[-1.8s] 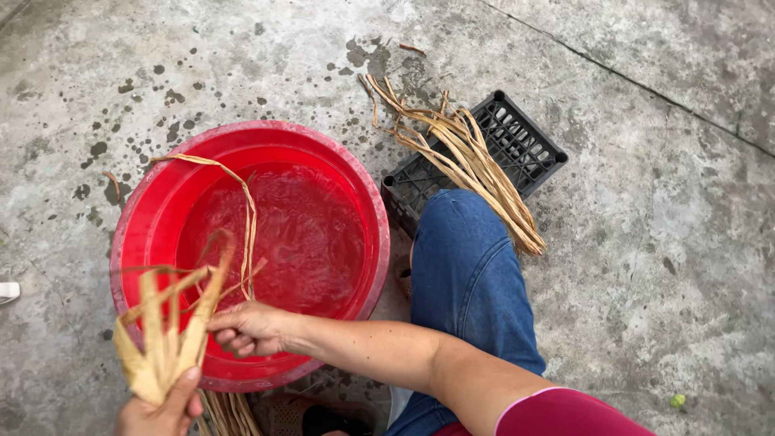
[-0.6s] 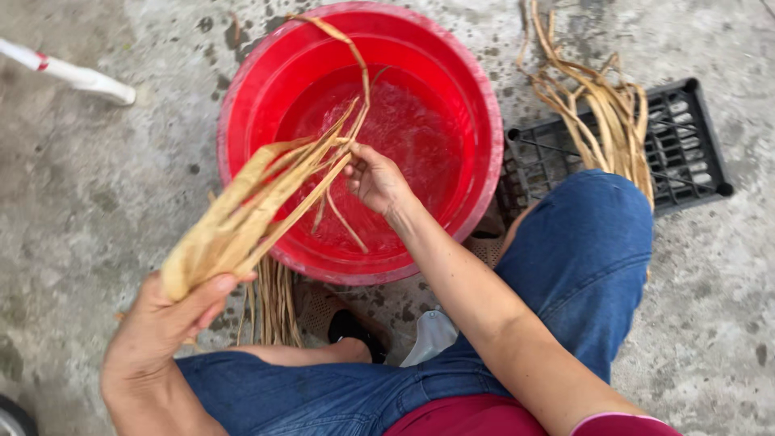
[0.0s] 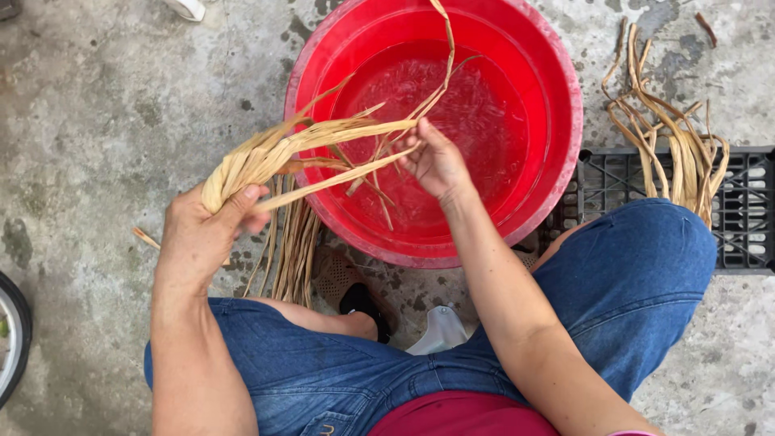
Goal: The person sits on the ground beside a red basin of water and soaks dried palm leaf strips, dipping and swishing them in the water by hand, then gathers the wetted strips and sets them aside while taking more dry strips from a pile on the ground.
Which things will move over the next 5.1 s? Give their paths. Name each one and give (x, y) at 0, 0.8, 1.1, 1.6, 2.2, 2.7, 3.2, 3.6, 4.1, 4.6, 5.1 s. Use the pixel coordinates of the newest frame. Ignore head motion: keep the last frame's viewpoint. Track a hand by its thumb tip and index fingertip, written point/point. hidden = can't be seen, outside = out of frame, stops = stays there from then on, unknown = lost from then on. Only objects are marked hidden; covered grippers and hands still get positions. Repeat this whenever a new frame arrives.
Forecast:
bundle of dried palm leaf strips: (272, 151) (124, 114) (237, 112) (333, 97) (362, 111) (182, 117) (312, 108) (347, 114) (364, 134) (310, 141) (384, 156)
long single palm leaf strip: (448, 70) (448, 70) (448, 70) (441, 69) (437, 62) (370, 91) (430, 62) (466, 45) (445, 27) (433, 170) hidden
left hand: (257, 187)/(263, 182) (139, 137)/(155, 109) (258, 131)/(275, 128) (365, 150)/(357, 137) (377, 163)/(374, 170) (218, 126)/(234, 98) (344, 141)/(350, 134) (367, 154)/(357, 147) (377, 186)/(366, 170) (308, 188)/(300, 216) (401, 224)/(393, 235)
right hand: (422, 122)/(415, 135) (379, 151)/(391, 137) (380, 173)/(388, 176) (382, 142)/(376, 146) (441, 108)/(430, 117) (362, 162)/(366, 139) (420, 169)/(420, 172) (370, 158)/(369, 158) (383, 148)/(378, 153) (492, 113)/(481, 116) (407, 133)/(393, 132)

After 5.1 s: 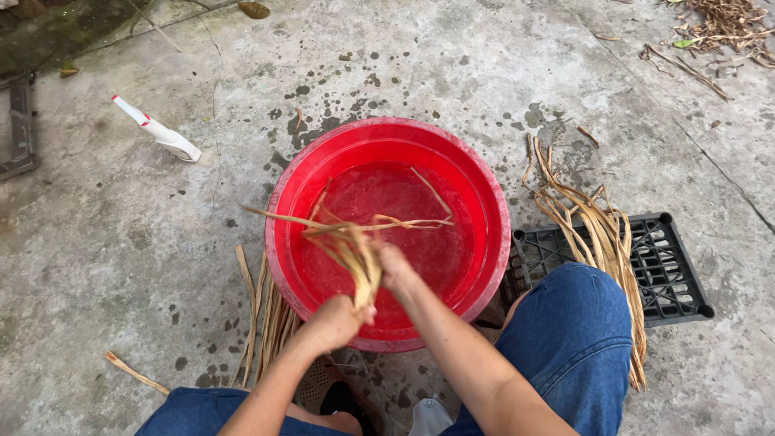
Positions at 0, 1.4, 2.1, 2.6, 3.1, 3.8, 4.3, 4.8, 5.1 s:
bundle of dried palm leaf strips: (354, 252) (357, 215) (353, 258) (420, 169) (526, 167) (628, 254) (486, 239) stops
left hand: (373, 310)/(368, 322) (370, 291)/(361, 260) (374, 294)/(367, 247) (373, 224)/(368, 216) (357, 175)/(347, 147) (341, 183)/(342, 166) (199, 207)/(197, 201) (229, 350)/(207, 347) (276, 331)/(236, 331)
right hand: (372, 232)/(361, 232) (379, 252)/(373, 243) (389, 296)/(389, 296) (479, 163)/(461, 146) outside (636, 342)/(636, 340) (626, 306)/(647, 291) unknown

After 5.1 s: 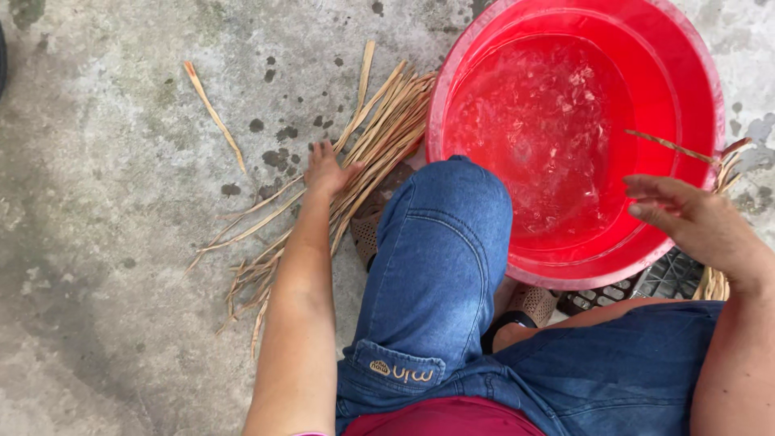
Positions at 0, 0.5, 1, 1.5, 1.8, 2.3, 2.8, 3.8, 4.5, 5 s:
bunch of long dried palm leaf strips: (369, 145) (376, 134) (342, 112) (399, 66) (430, 182) (647, 95) (557, 127) (541, 130) (603, 45) (554, 115)
left hand: (365, 161)/(324, 133) (365, 167)/(349, 163) (334, 142)/(329, 133) (351, 106)/(340, 87) (468, 154)/(485, 141) (600, 112)/(623, 93) (543, 131)/(550, 115) (514, 151)/(515, 118) outside (606, 54)/(592, 7)
right hand: (640, 207)/(638, 181) (640, 204)/(635, 180) (636, 199)/(630, 170) (615, 183)/(642, 125) (536, 199)/(606, 118) (583, 141)/(589, 135) (504, 170)/(556, 143) (531, 188)/(517, 180) (569, 168)/(625, 102) (552, 163)/(564, 159)

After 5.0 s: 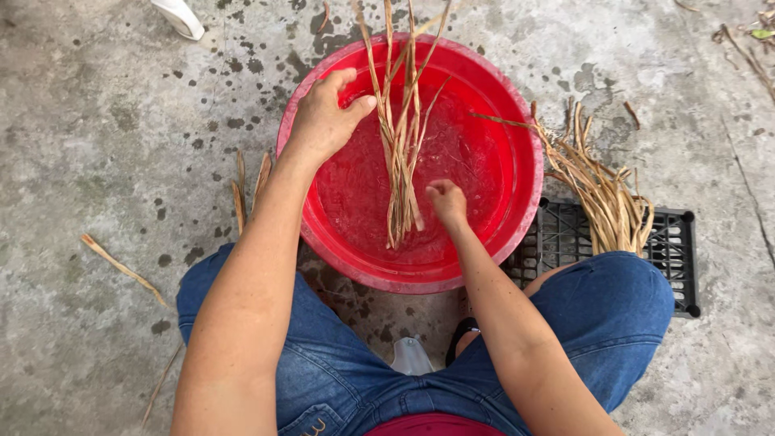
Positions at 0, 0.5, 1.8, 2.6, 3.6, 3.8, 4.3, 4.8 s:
bunch of long dried palm leaf strips: (400, 145) (388, 147) (483, 140) (483, 140) (414, 158) (416, 157) (530, 141) (530, 141)
small bunch of flattened palm leaf strips: hidden hidden (395, 167) (308, 128) (336, 138) (351, 174) (365, 178) (342, 189)
left hand: (372, 103)/(350, 74) (358, 193)/(350, 174) (365, 196)/(367, 202) (267, 191)/(282, 186) (333, 186)/(337, 184) (339, 192)/(351, 196) (353, 195)/(345, 210) (299, 211)/(297, 221)
right hand: (418, 182)/(428, 173) (371, 209)/(381, 209) (387, 173)/(382, 178) (460, 172)/(435, 174) (394, 217)/(404, 227) (395, 213)/(400, 217) (361, 178)/(355, 183) (438, 170)/(425, 176)

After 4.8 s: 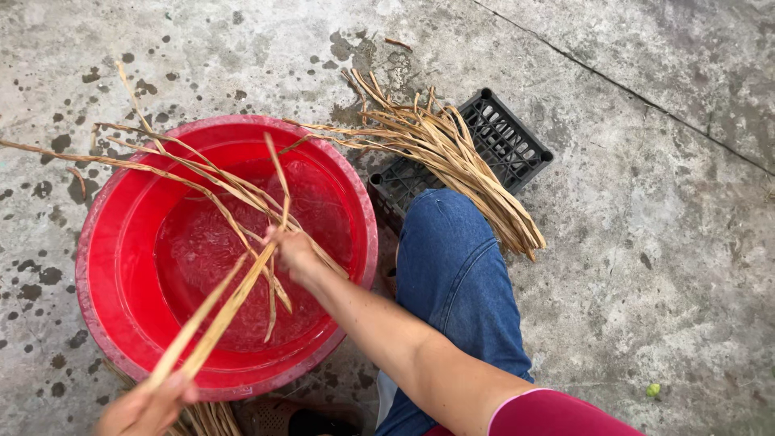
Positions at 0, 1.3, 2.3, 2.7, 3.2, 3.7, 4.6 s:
small bunch of flattened palm leaf strips: (206, 321) (19, 306) (171, 289) (206, 288) (148, 343) (128, 366) (93, 357)
left hand: (178, 378)/(188, 385) outside/(10, 422) (186, 317)/(189, 303) (213, 325)/(220, 336) (141, 392)/(148, 377) (114, 413)/(142, 416) (135, 356)/(147, 337)
right hand: (279, 225)/(274, 239) (271, 300)/(282, 279) (208, 307)/(204, 307) (222, 280)/(222, 297) (275, 211)/(257, 227) (276, 226)/(278, 224) (300, 263)/(308, 263)

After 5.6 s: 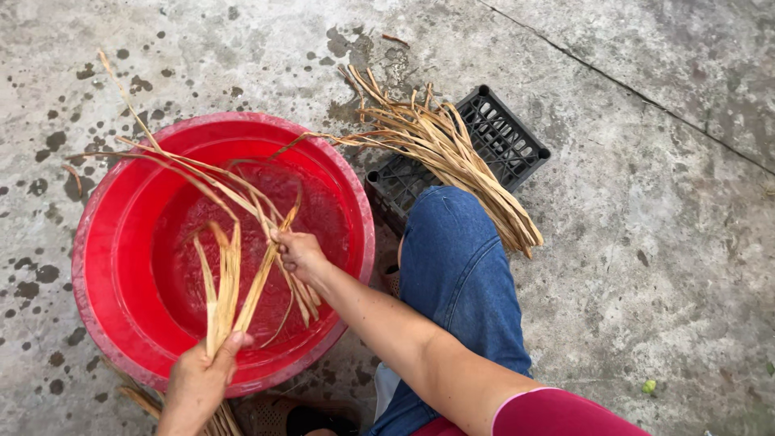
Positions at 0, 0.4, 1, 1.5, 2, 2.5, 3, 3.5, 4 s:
small bunch of flattened palm leaf strips: (228, 297) (183, 312) outside (70, 363) (143, 331) (156, 318) (153, 319) (174, 336) outside
left hand: (234, 337)/(242, 348) (189, 363)/(198, 367) outside (121, 363)/(127, 351) (185, 340)/(193, 330) (194, 326)/(201, 327) (196, 331)/(196, 330) (206, 364)/(210, 356) outside
right hand: (266, 234)/(264, 244) (245, 241)/(232, 265) (313, 177)/(298, 191) (293, 308)/(305, 301) (298, 316)/(306, 307) (208, 335)/(196, 303) (198, 316)/(208, 332) (263, 260)/(255, 264) (288, 259)/(297, 252)

